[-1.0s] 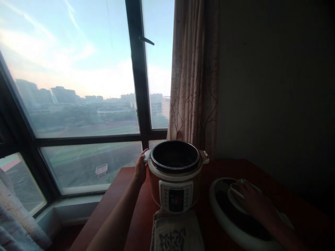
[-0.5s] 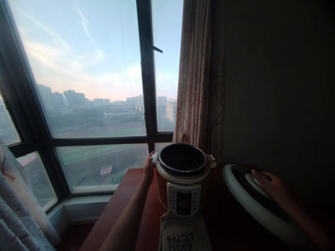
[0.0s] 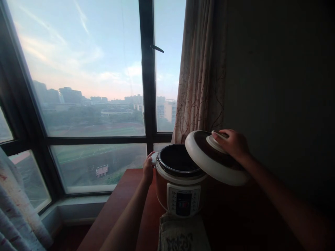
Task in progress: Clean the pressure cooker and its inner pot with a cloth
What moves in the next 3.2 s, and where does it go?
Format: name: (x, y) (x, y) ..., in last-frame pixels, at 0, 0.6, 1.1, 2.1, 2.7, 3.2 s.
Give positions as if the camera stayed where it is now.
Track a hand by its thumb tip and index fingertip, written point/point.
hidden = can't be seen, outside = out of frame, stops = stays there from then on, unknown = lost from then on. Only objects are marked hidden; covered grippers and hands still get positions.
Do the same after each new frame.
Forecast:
white and brown pressure cooker lid: (216, 156) (180, 157) (179, 160) stops
right hand: (214, 133)/(218, 135) (176, 137)/(182, 136) (175, 139)/(180, 138) (175, 140)/(179, 139) (173, 143)/(176, 141) (174, 144)/(176, 140)

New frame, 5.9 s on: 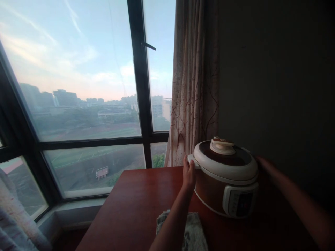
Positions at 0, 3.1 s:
left hand: (190, 160)/(189, 155) (164, 247)/(159, 221)
right hand: (253, 153)/(248, 159) (195, 222)/(194, 212)

